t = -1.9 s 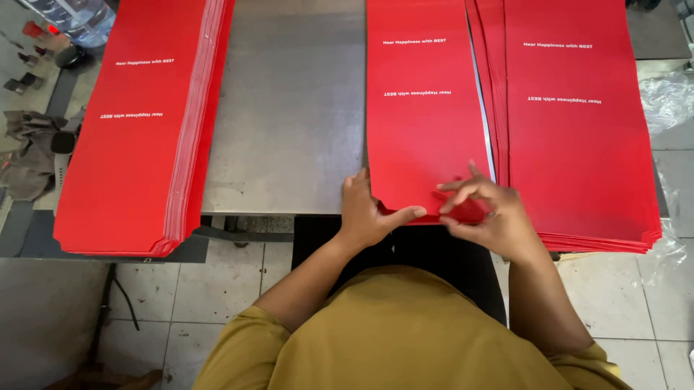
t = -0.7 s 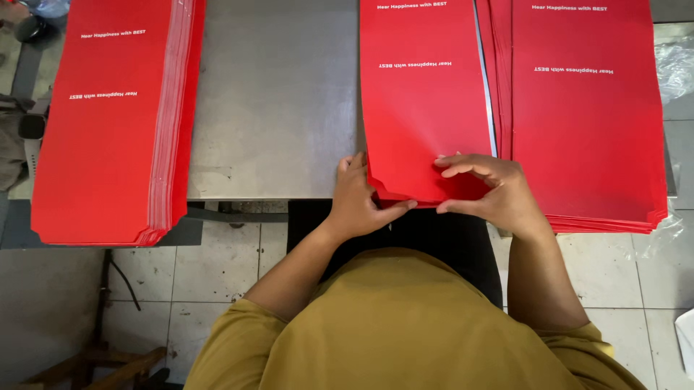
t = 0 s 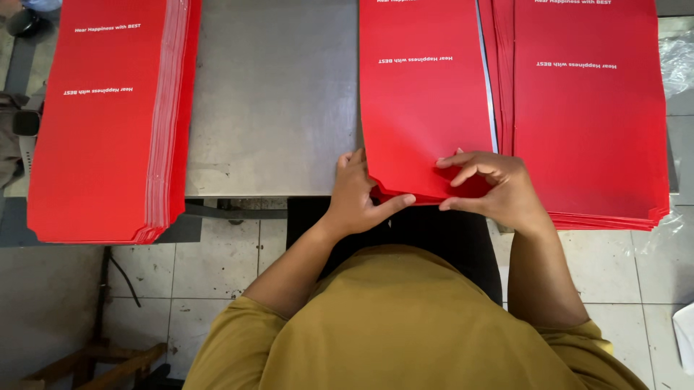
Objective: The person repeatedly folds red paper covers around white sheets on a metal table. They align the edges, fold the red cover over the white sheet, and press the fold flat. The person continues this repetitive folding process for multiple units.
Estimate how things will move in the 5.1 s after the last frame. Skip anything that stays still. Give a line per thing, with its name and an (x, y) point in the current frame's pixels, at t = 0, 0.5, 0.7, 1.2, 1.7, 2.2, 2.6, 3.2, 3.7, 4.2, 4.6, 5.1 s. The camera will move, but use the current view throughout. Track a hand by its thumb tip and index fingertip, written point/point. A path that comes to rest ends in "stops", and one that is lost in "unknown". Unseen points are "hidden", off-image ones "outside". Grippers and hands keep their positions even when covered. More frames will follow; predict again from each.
left hand: (415, 200)/(398, 180) (412, 195)/(395, 183) (408, 197)/(397, 177) (416, 210)/(398, 182) (414, 206)/(395, 173) (418, 204)/(399, 176) (417, 204)/(398, 182) (417, 203)/(397, 184) (416, 213)/(404, 182) (411, 204)/(404, 163) (407, 199)/(401, 173) (407, 185)/(391, 166)
right hand: (438, 205)/(452, 185) (437, 195)/(444, 180) (474, 161)/(469, 165) (446, 178)/(483, 173) (431, 206)/(445, 186) (433, 199)/(439, 187) (431, 206)/(437, 189) (433, 204)/(439, 185) (467, 159)/(458, 160) (473, 149)/(470, 130) (469, 156)/(456, 145) (462, 153)/(476, 122)

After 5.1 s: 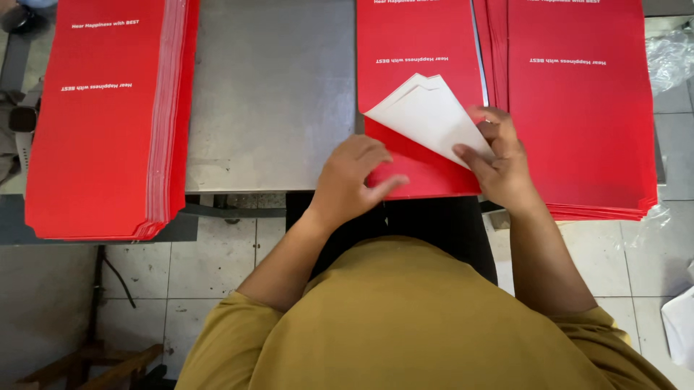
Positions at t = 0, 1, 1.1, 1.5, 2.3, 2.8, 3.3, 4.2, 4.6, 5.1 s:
first bunch of red printed sheets: (421, 85) (419, 84) (428, 67) (589, 85) (574, 107) (568, 103) stops
single red sheet with white back: hidden hidden (425, 90) (425, 90) (425, 90) (425, 90) (431, 91) (524, 68) (441, 64) (427, 40)
left hand: (405, 179)/(390, 161) (396, 190)/(399, 183) (395, 191)/(398, 182) (394, 197)/(392, 185) (390, 186)/(391, 183) (392, 179)/(387, 183) (392, 195)/(399, 196) (391, 191)/(394, 190) stops
right hand: (458, 147)/(471, 116) (453, 168)/(428, 143) (496, 142)/(485, 131) (639, 166)/(623, 139) (607, 207)/(580, 167) (435, 208)/(438, 161) (485, 145)/(484, 151) (546, 151)/(574, 133) (459, 168)/(453, 163) (442, 116)/(436, 110)

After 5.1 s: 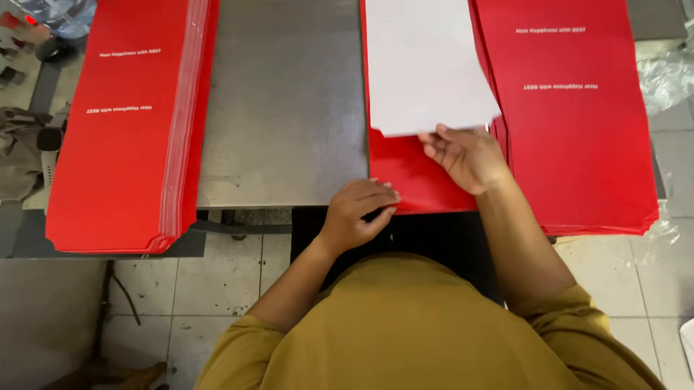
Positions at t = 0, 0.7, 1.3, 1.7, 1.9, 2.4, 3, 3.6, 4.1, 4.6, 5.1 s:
second bunch of red printed sheets: (412, 157) (412, 157) (422, 121) (422, 121) (418, 123) (420, 121) stops
left hand: (396, 206)/(398, 202) (398, 200)/(395, 199) (409, 199)/(400, 186) (404, 211)/(397, 191) (396, 197)/(402, 188) (403, 189)/(411, 170) (403, 189)/(398, 166) (400, 185)/(387, 177) (406, 211)/(398, 184) (397, 207)/(407, 200) (399, 199)/(405, 197)
right hand: (442, 133)/(436, 128) (431, 211)/(431, 176) (452, 183)/(461, 177) (479, 160)/(492, 151) (463, 169)/(454, 163) (437, 202)/(440, 174) (451, 178)/(458, 172) (431, 207)/(445, 165) (458, 175)/(449, 165) (459, 176)/(451, 164) (432, 207)/(440, 157)

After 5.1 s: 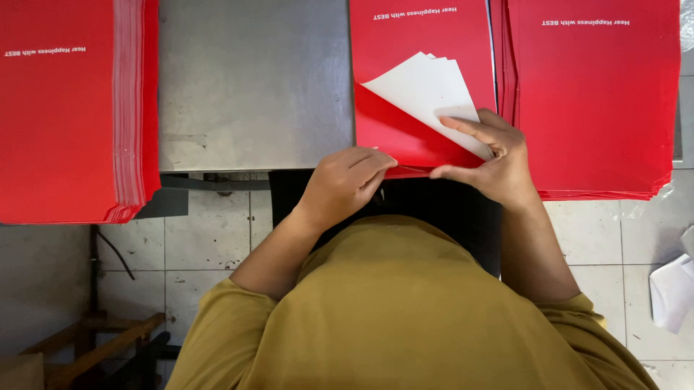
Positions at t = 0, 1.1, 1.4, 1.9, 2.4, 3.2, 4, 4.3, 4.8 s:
second bunch of red printed sheets: (422, 73) (420, 71) (421, 72) (421, 71) (421, 72) (422, 72) (419, 45) (422, 44) (421, 51)
left hand: (388, 164)/(395, 162) (385, 166)/(395, 166) (383, 168)/(380, 167) (391, 176)/(383, 159) (385, 150)/(392, 140) (387, 167)/(410, 149) (386, 159)/(397, 154) stops
right hand: (426, 173)/(437, 114) (426, 172)/(439, 110) (432, 158)/(432, 120) (458, 137)/(444, 119) (427, 166)/(437, 117) (436, 156)/(441, 118) (424, 169)/(432, 112) (424, 166)/(432, 116) (446, 134)/(447, 136)

